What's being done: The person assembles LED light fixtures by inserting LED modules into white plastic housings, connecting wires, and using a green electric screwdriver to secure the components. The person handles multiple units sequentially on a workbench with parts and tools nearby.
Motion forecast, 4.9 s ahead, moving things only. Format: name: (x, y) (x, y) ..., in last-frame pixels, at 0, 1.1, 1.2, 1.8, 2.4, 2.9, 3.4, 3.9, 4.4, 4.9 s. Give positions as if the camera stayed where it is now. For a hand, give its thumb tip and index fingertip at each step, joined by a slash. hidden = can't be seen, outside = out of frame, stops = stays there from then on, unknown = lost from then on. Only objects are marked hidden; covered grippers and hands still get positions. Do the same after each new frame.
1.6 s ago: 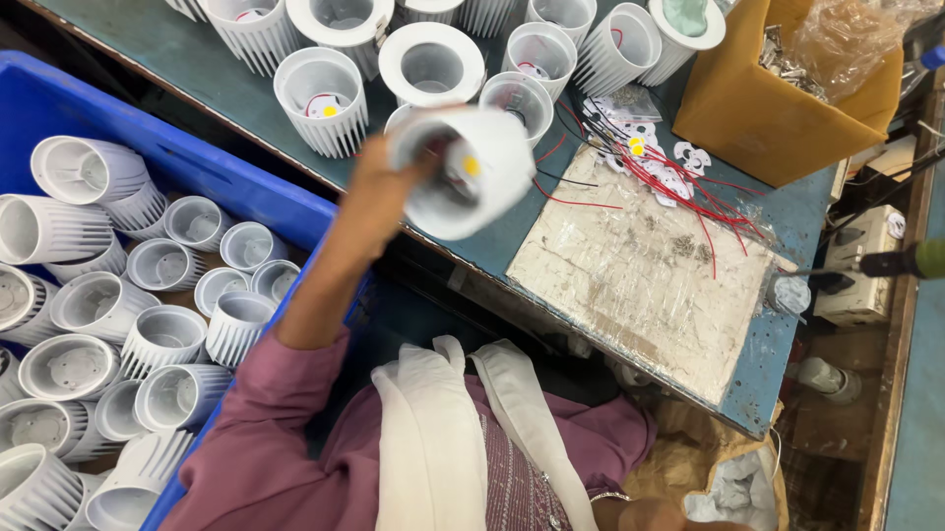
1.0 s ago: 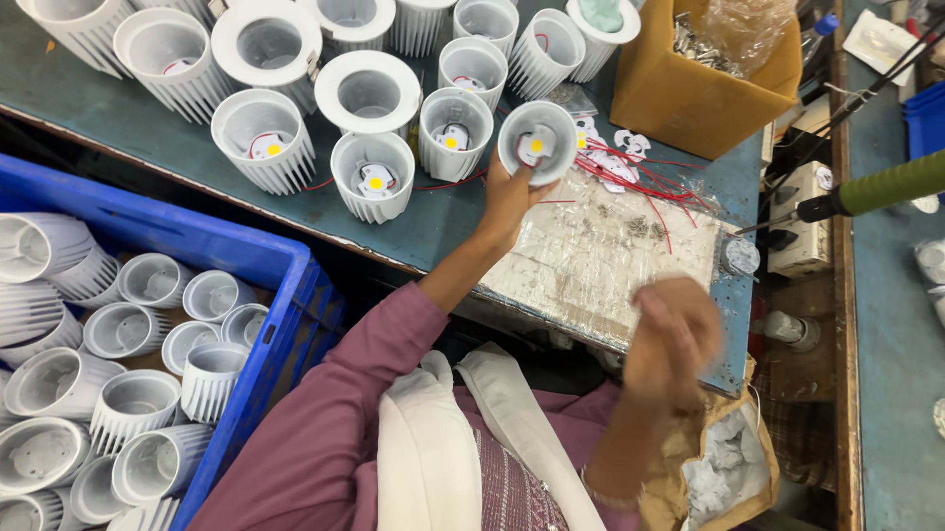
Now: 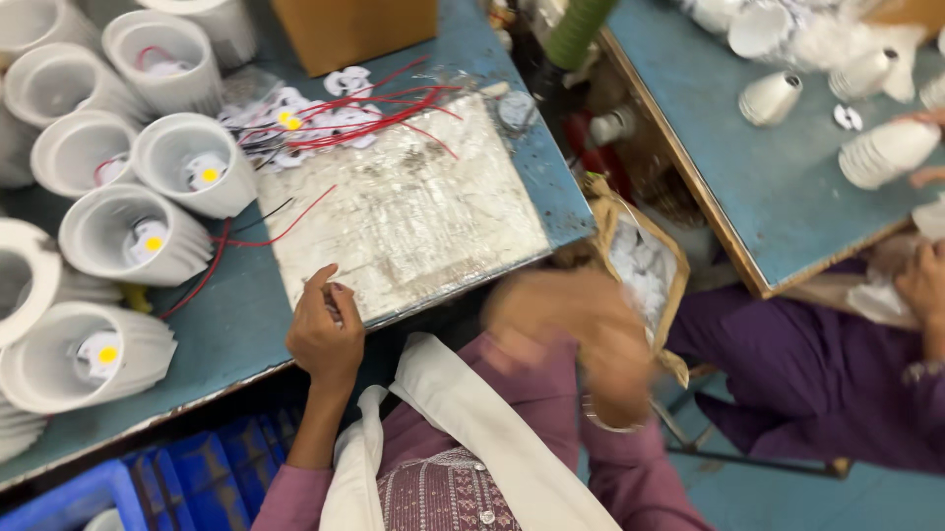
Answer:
white ribbed housing: outside outside outside outside outside outside (320, 298) (407, 194) stops
left hand: (335, 285)/(332, 267) (336, 288)/(338, 273) (343, 295)/(344, 282) (336, 316)/(337, 306) outside outside (351, 357)/(266, 237) (394, 196)/(386, 131) (303, 115)/(283, 97) (443, 174)/(454, 174)
right hand: (566, 342)/(528, 324) (828, 208)/(809, 232) (745, 201)/(725, 225) (374, 236)/(391, 268) (363, 260)/(388, 281) (356, 270)/(376, 291) (424, 229)/(417, 235) (456, 219)/(455, 213) stops

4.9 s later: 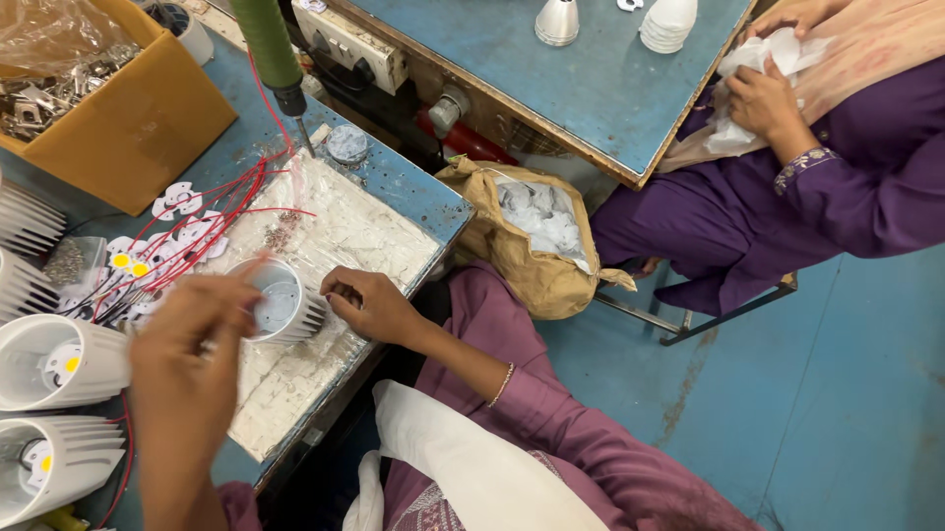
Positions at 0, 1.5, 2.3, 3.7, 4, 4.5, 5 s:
LED chip with red and black wires: (236, 295) (303, 400) (305, 404) (324, 365) (320, 359) (326, 352) (323, 351)
thin paste applicator stick: hidden (346, 160) (347, 152) (354, 179) (349, 276) (334, 344) (318, 369)
left hand: (243, 303)/(255, 295) (296, 414)/(301, 397) (298, 417)/(298, 415) (311, 379)/(324, 378) (307, 374)/(320, 367) (309, 370)/(323, 356) (309, 369)/(323, 358)
right hand: (332, 303)/(326, 294) (347, 156)/(345, 150) (351, 149)/(352, 153) (374, 168)/(371, 172) (367, 258)/(364, 260) (347, 333)/(344, 330) (340, 371)/(330, 365)

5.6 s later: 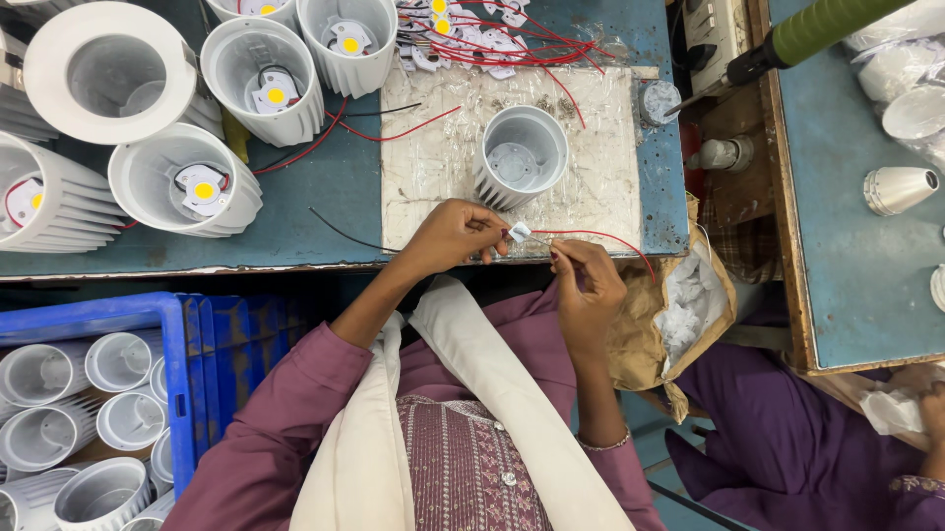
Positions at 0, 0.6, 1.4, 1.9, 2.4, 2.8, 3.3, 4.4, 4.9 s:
right hand: (556, 253)/(558, 243) (549, 257)/(551, 246) (560, 249)/(560, 243) (549, 257)/(546, 249) (554, 253)/(550, 246) (548, 267)/(544, 261) (549, 256)/(546, 249) (525, 263)/(528, 257) (528, 272)/(530, 264)

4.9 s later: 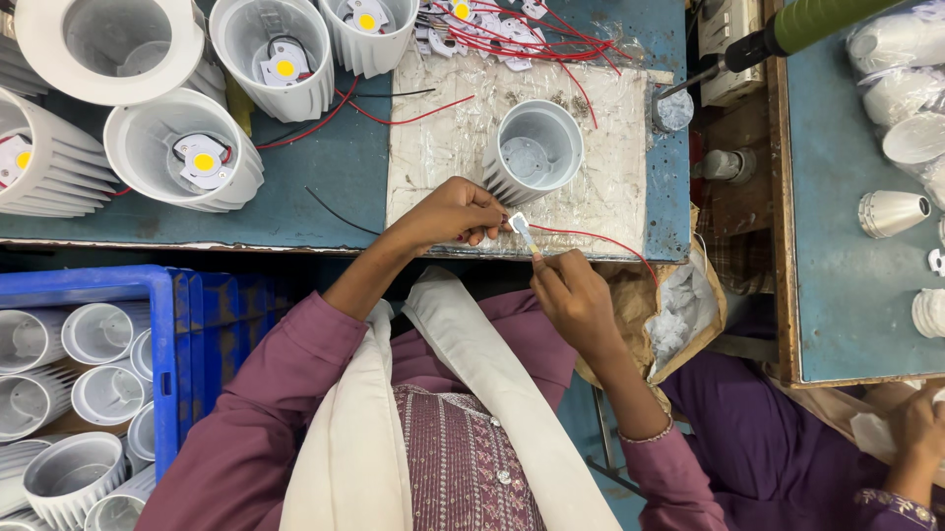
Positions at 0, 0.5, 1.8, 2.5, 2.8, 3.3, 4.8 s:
thin paste applicator stick: (530, 243) (539, 240) (696, 130) (695, 131) (692, 135) (687, 139) (684, 136)
right hand: (534, 270)/(537, 262) (554, 250)/(552, 244) (712, 141)/(713, 134) (716, 142)/(716, 135) (707, 148)/(710, 145) (700, 150)/(702, 147) (695, 146)/(696, 145)

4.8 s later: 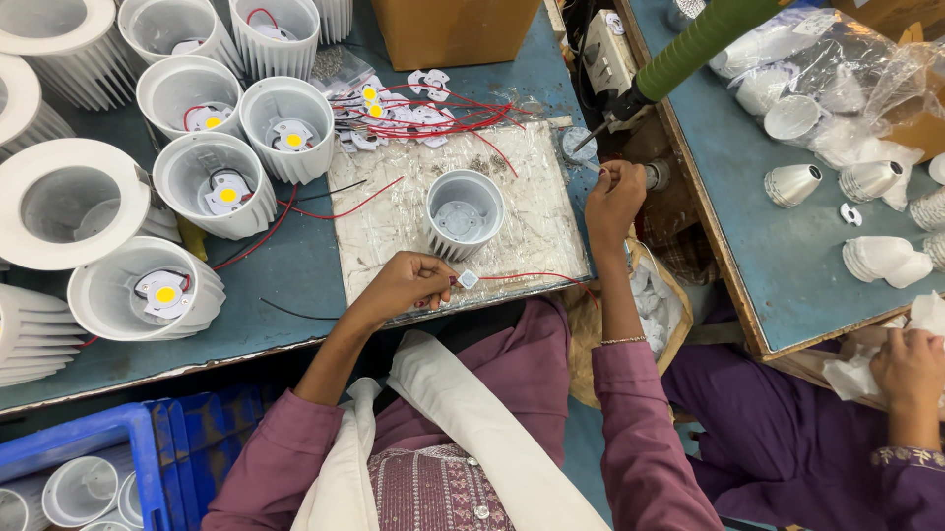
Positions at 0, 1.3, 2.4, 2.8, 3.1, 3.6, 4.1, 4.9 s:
thin paste applicator stick: (591, 165) (593, 168) (485, 288) (483, 291) (480, 292) (487, 287) (486, 294) (480, 289)
right hand: (603, 171)/(603, 170) (608, 174)/(603, 172) (503, 296)/(502, 285) (497, 308)/(494, 295) (498, 312)/(494, 298) (504, 297)/(501, 286) (504, 301)/(498, 296) (499, 307)/(496, 295)

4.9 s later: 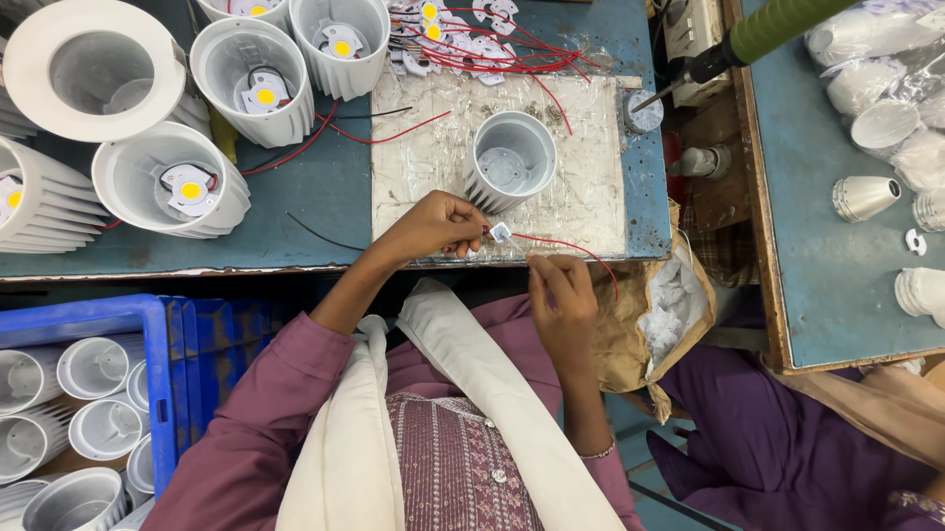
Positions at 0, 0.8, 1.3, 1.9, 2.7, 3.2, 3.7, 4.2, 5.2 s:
LED chip with red and black wires: (499, 233) (499, 232) (500, 233) (497, 232) (518, 169) (503, 163) (499, 170) (489, 175) (489, 175)
thin paste applicator stick: (517, 246) (522, 245) (531, 240) (651, 126) hidden hidden hidden hidden hidden
left hand: (480, 230)/(489, 233) (479, 230)/(489, 233) (481, 230)/(489, 233) (478, 230)/(486, 236) (499, 166)/(509, 159) (489, 127)/(496, 126) (498, 253)/(492, 223) (501, 224)/(474, 124) (499, 224)/(481, 132)
right hand: (533, 269)/(534, 255) (537, 263)/(539, 251) (552, 258)/(553, 249) (661, 130)/(665, 122) (558, 216)/(526, 168) (538, 182)/(509, 154) (537, 195)/(504, 168) (493, 85)/(476, 73) (517, 101)/(515, 94)

